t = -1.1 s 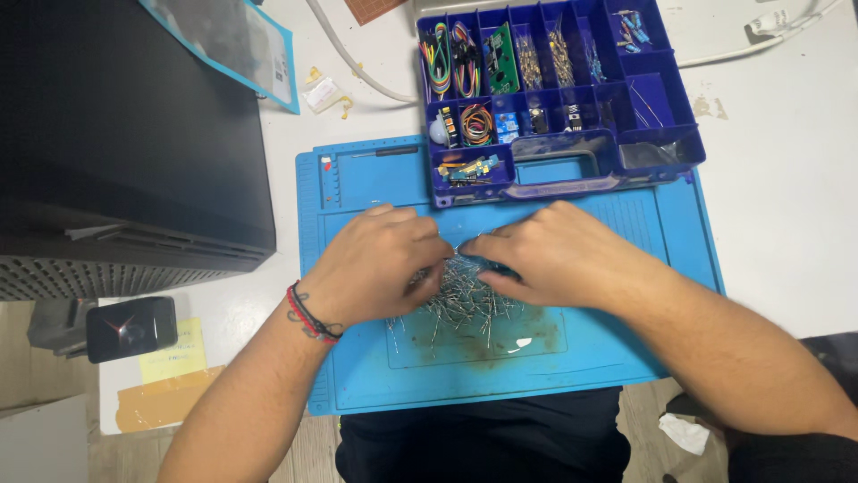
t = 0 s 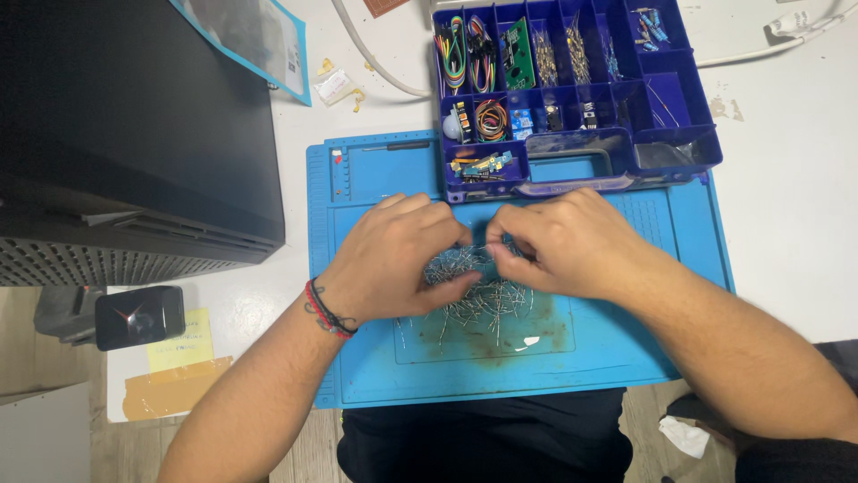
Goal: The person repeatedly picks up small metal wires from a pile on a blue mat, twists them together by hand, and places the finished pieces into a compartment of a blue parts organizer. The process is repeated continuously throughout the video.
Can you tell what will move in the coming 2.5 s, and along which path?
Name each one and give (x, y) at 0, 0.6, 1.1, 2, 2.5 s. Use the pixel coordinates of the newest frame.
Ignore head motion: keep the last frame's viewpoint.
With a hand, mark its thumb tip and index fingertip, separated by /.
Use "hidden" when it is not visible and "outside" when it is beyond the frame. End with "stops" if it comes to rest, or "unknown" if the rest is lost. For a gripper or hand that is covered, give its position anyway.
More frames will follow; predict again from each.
small thin metal wire (resistor): (483, 247) (477, 242) (481, 242) (478, 237) (478, 216)
left hand: (471, 268)/(466, 244) (471, 247)/(473, 237) (471, 243)/(475, 238) (471, 239)/(473, 239) (462, 223)/(461, 208)
right hand: (495, 249)/(508, 247) (494, 235)/(493, 232) (485, 235)/(488, 237) (485, 232)/(482, 231) (500, 211)/(504, 213)

